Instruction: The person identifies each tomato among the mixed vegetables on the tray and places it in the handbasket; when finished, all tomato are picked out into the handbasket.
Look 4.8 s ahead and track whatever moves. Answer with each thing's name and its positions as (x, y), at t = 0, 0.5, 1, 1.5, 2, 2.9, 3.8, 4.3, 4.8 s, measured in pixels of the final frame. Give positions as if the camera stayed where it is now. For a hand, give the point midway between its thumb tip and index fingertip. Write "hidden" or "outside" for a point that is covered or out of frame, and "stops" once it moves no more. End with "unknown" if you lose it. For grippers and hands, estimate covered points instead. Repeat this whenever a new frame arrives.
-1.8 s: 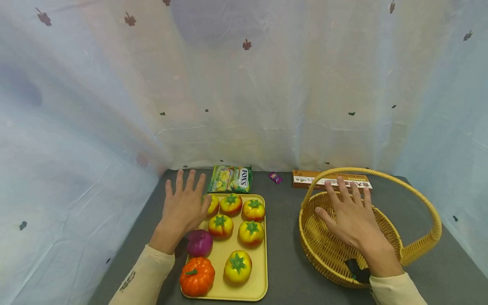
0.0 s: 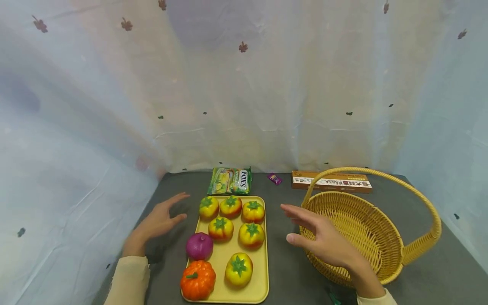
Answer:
yellow-red tomato: (251, 236) (251, 236) (250, 235) (250, 235) (247, 235) (291, 215) (318, 224) (315, 232) (315, 232)
left hand: (184, 207) (196, 212) stops
right hand: (282, 222) (252, 224) (249, 229) (247, 234) (244, 233) (293, 215) (318, 223) (318, 223) (288, 239)

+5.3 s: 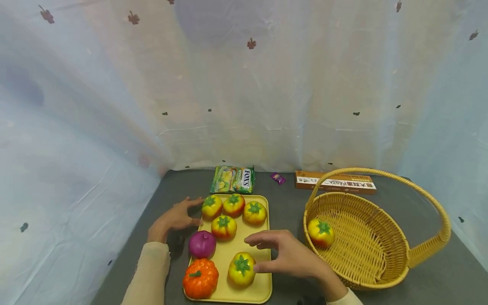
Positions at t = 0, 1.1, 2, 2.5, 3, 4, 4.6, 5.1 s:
yellow-red tomato: (242, 269) (273, 255) (343, 235) (344, 244) (341, 251) (330, 253) stops
right hand: (246, 255) (273, 252) (347, 231) (346, 241) (342, 251) (330, 255) (318, 233) (266, 223)

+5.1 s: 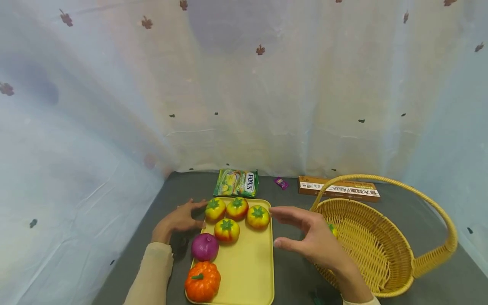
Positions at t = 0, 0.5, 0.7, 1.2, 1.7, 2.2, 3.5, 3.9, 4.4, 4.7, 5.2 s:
yellow-red tomato: (226, 230) (226, 230) (226, 230) (226, 230) (226, 231) (292, 249) (331, 253) (330, 247) stops
right hand: (271, 227) (236, 225) (229, 226) (223, 228) (224, 230) (294, 246) (331, 255) (322, 236) (272, 211) (262, 206) (260, 209)

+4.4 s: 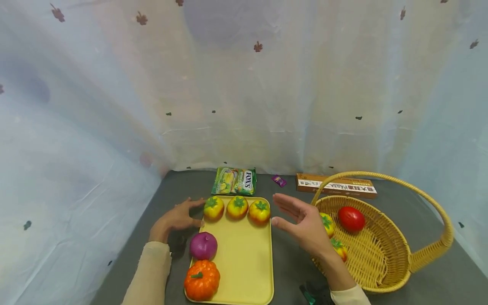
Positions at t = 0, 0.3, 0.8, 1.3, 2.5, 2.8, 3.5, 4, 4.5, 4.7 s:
yellow-red tomato: (258, 211) (258, 211) (259, 209) (256, 216) (368, 261) (358, 265) (337, 255) (337, 253) (338, 248) (338, 248)
right hand: (271, 209) (261, 204) (259, 207) (253, 214) (368, 253) (358, 257) (334, 246) (297, 220) (251, 200) (240, 197)

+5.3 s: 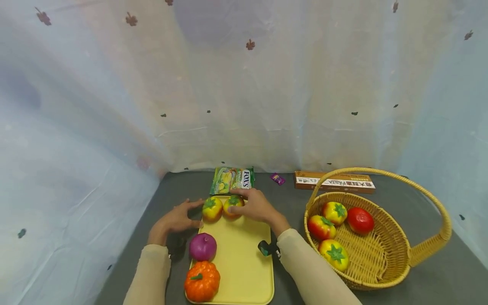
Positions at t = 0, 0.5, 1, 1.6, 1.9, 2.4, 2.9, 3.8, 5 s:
yellow-red tomato: (233, 207) (233, 209) (233, 214) (308, 233) (358, 247) (366, 264) (346, 258) (349, 264) (349, 264)
right hand: (226, 201) (231, 206) (232, 214) (309, 230) (358, 242) (365, 259) (345, 258) (301, 223) (213, 209)

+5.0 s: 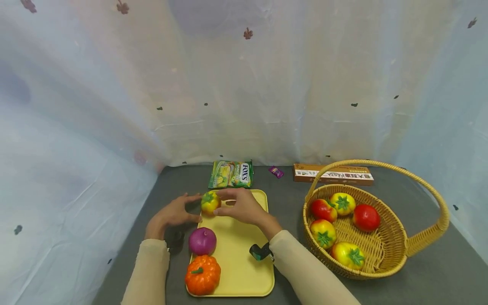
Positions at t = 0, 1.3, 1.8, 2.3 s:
yellow-red tomato: (210, 202) (222, 203) (316, 211) (354, 222)
right hand: (212, 203) (220, 202) (319, 212) (358, 219)

